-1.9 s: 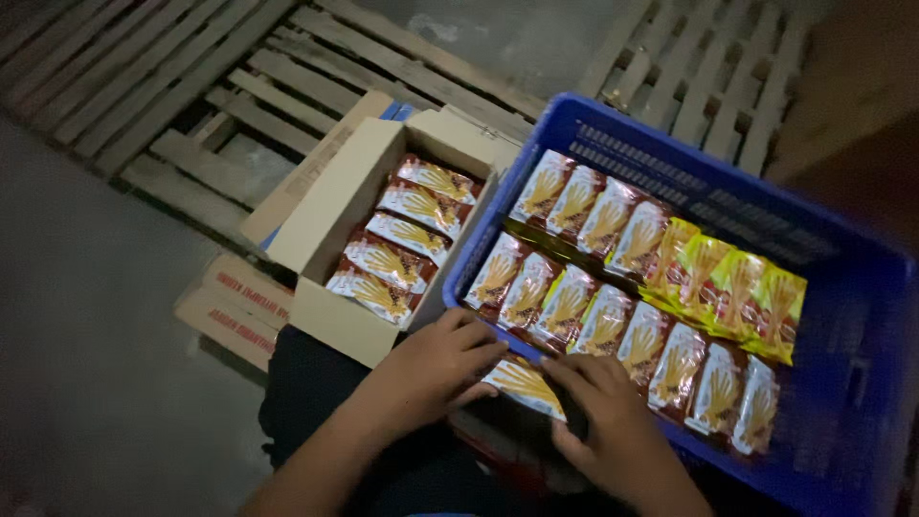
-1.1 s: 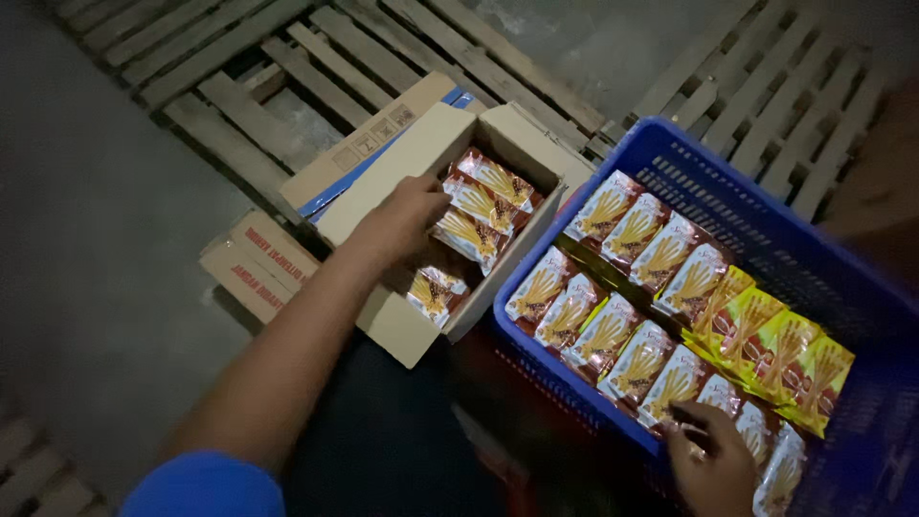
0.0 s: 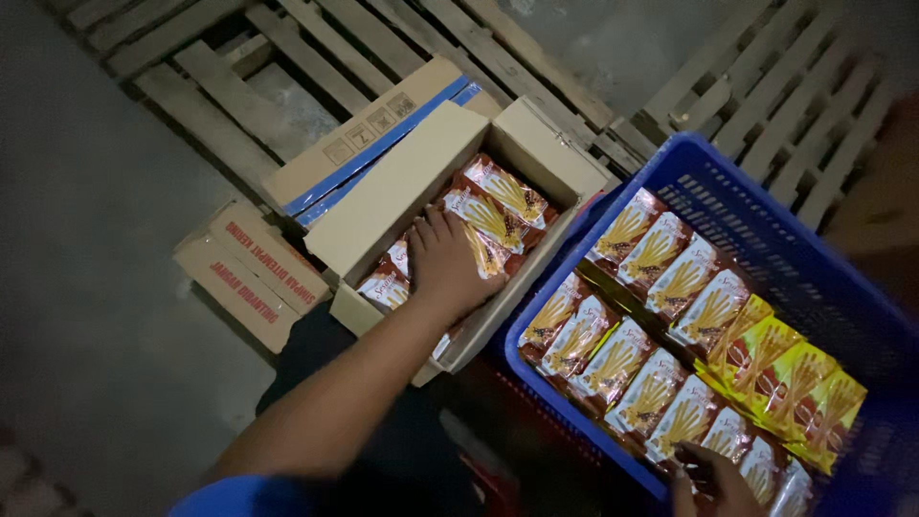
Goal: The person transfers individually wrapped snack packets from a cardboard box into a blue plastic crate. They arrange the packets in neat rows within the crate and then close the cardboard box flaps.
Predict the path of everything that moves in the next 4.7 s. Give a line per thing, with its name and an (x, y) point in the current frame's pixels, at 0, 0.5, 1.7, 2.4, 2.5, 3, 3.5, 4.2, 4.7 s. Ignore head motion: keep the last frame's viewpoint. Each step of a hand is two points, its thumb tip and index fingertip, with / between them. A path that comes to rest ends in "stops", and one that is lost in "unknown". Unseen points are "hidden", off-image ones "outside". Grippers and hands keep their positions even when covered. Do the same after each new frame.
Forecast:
brown and white snack packet: (712, 312) (712, 312) (712, 312) (712, 312) (718, 306) (731, 322) (762, 326) (667, 459) (577, 441)
left hand: (508, 277)/(448, 210) (516, 275)/(449, 208) (590, 349)/(588, 348) (577, 338)/(580, 335) (573, 337)/(574, 335) (571, 337)/(575, 331) (577, 335)/(579, 333) (628, 489)/(682, 426) (552, 402)/(570, 388)
right hand: (678, 463)/(685, 445) (686, 469)/(677, 448) (739, 452)/(738, 434) (683, 325)/(747, 317) (685, 328)/(748, 321) (711, 347)/(749, 355) (758, 374)/(792, 345) outside/(713, 456) (626, 509)/(646, 447)

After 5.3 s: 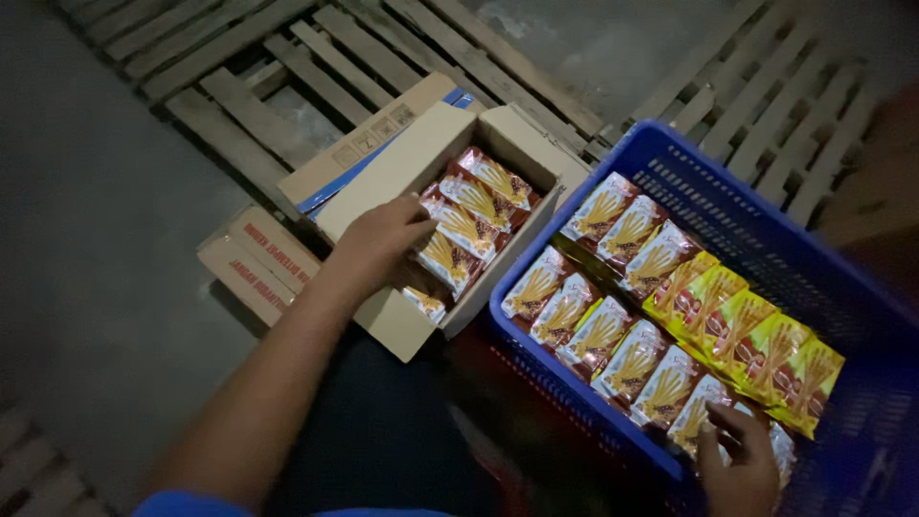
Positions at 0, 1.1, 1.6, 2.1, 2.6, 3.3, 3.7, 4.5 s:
brown and white snack packet: (659, 260) (659, 260) (659, 260) (659, 260) (659, 260) (663, 260) (658, 266) (677, 271)
left hand: (421, 264)/(434, 222) (466, 293)/(412, 226) (470, 290)/(413, 224) (471, 266)/(427, 226) (553, 257)/(535, 239) (559, 271)/(538, 230) (557, 269)/(533, 236) (552, 261)/(540, 228)
right hand: (709, 425)/(713, 407) (698, 421)/(694, 403) (698, 426)/(699, 412) (699, 428)/(695, 411) (699, 423)/(692, 409) (648, 276)/(683, 258) (635, 283)/(652, 266) (695, 315)/(712, 280)

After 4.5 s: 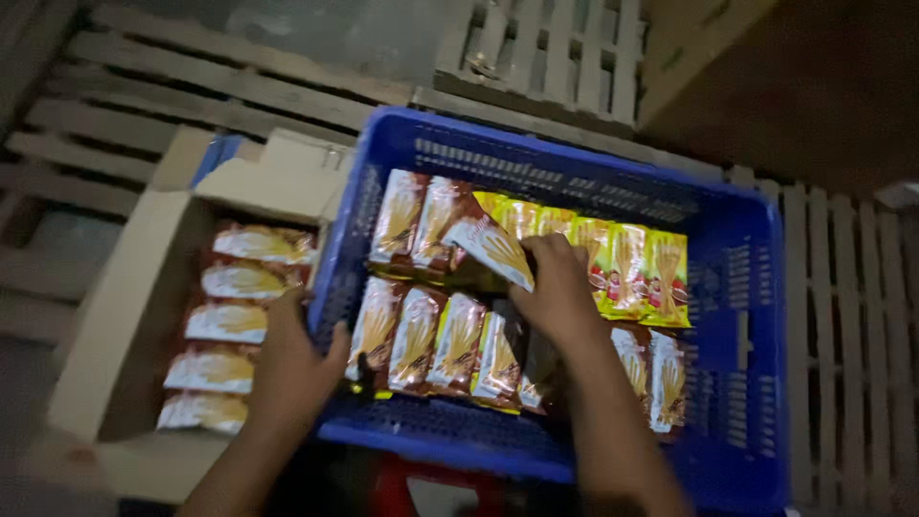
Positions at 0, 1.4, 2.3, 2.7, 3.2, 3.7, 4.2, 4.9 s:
brown and white snack packet: (490, 247) (175, 430) (241, 410) (221, 417) (191, 436) stops
left hand: (339, 326)/(313, 293) (116, 468)/(132, 415) (206, 410)/(205, 365) (288, 417)/(200, 370) (255, 499)/(276, 487) unknown
right hand: (518, 290)/(519, 245) (619, 375)/(603, 347) (599, 391)/(594, 377) (605, 394)/(595, 379) (598, 399)/(587, 387) (596, 408)/(587, 398) (551, 393)/(540, 378) (416, 273)/(413, 233)

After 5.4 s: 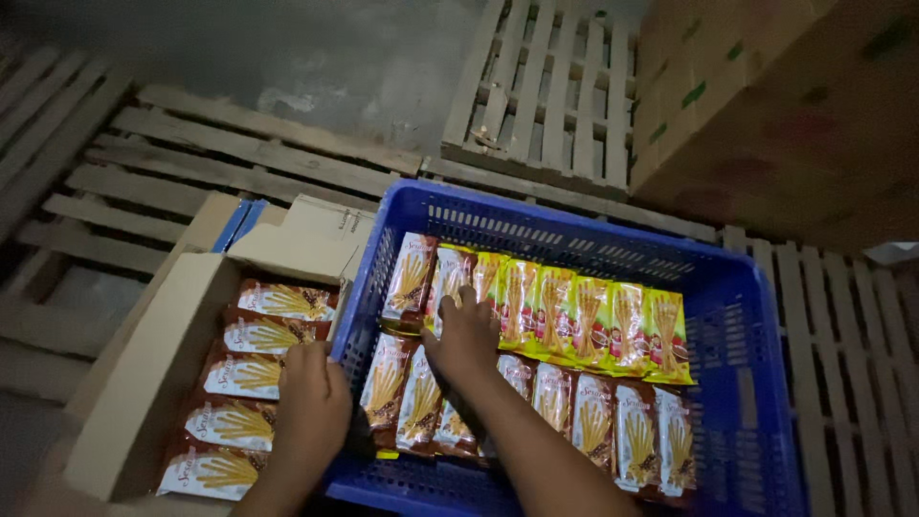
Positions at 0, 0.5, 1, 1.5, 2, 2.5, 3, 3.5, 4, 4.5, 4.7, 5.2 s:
brown and white snack packet: (449, 284) (475, 291) (512, 396) outside outside (245, 332) (292, 299) (285, 300) (299, 297) (279, 299) stops
left hand: (331, 363)/(333, 353) (330, 363)/(331, 357) (328, 373)/(320, 351) outside outside (205, 373)/(197, 326) (258, 319)/(250, 279) (328, 312)/(247, 283) (337, 310)/(253, 281) (324, 364)/(320, 352) (324, 390)/(322, 386) (319, 384)/(320, 396)
right hand: (425, 331)/(444, 313) (472, 331)/(498, 311) (527, 454)/(537, 399) outside/(426, 514) outside (466, 479)/(462, 455) (480, 471)/(476, 455) (489, 468)/(484, 454) (485, 465)/(481, 452) (471, 480)/(471, 469) (470, 472)/(466, 463) (416, 314)/(426, 293)

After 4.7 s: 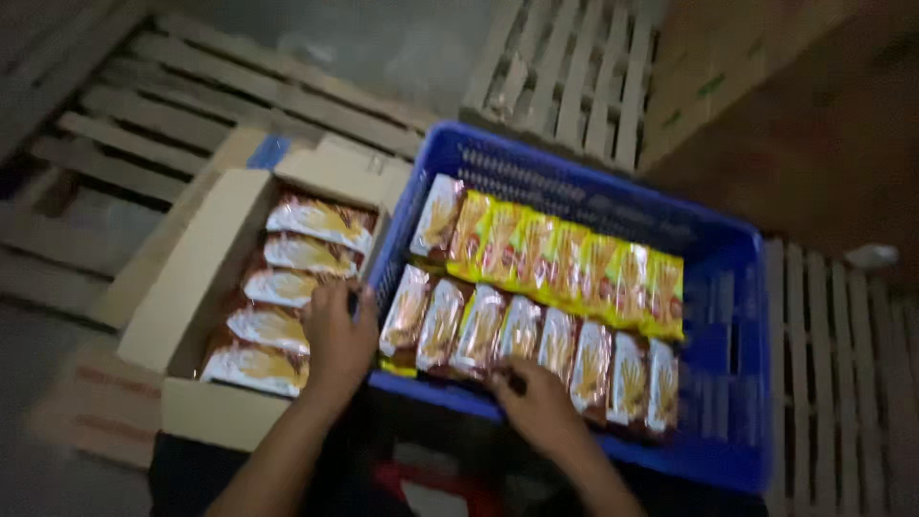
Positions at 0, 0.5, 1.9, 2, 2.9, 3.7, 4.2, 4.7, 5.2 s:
brown and white snack packet: (437, 217) (437, 217) (460, 248) (467, 255) (436, 431) (283, 281) (318, 257) stops
left hand: (367, 301)/(364, 300) (366, 293)/(363, 306) (366, 292)/(362, 309) (367, 290)/(363, 307) (419, 467)/(430, 400) (241, 305)/(240, 270) (277, 267)/(282, 238) (358, 260)/(282, 227) (361, 267)/(285, 225)
right hand: (494, 382)/(489, 377) (449, 248)/(459, 233) (490, 264)/(482, 243) (499, 272)/(484, 245) (468, 468)/(455, 403) (524, 411)/(515, 395) (523, 406)/(510, 387) stops

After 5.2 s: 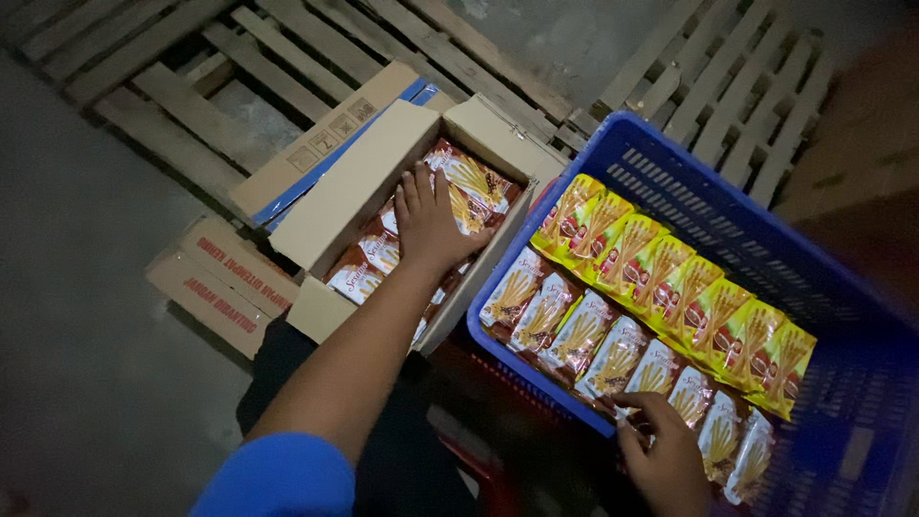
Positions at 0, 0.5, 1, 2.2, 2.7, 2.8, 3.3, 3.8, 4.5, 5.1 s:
brown and white snack packet: (750, 458) (750, 458) (750, 458) (727, 435) (760, 438) (779, 442) (760, 452) (616, 450) (432, 244) (439, 234)
left hand: (493, 231)/(435, 168) (490, 220)/(473, 197) (549, 328)/(550, 320) (543, 309)/(521, 310) (518, 296)/(489, 305) (521, 299)/(490, 306) (583, 369)/(592, 345) (583, 454)/(627, 421) (410, 216)/(402, 194) (401, 238)/(418, 198)
right hand: (621, 420)/(613, 400) (621, 422)/(615, 402) (672, 434)/(669, 432) (698, 466)/(716, 458) (752, 468)/(767, 458) (761, 471)/(792, 460) (776, 504)/(793, 466) (642, 488)/(640, 444) (710, 466)/(706, 450) (697, 474)/(680, 446)

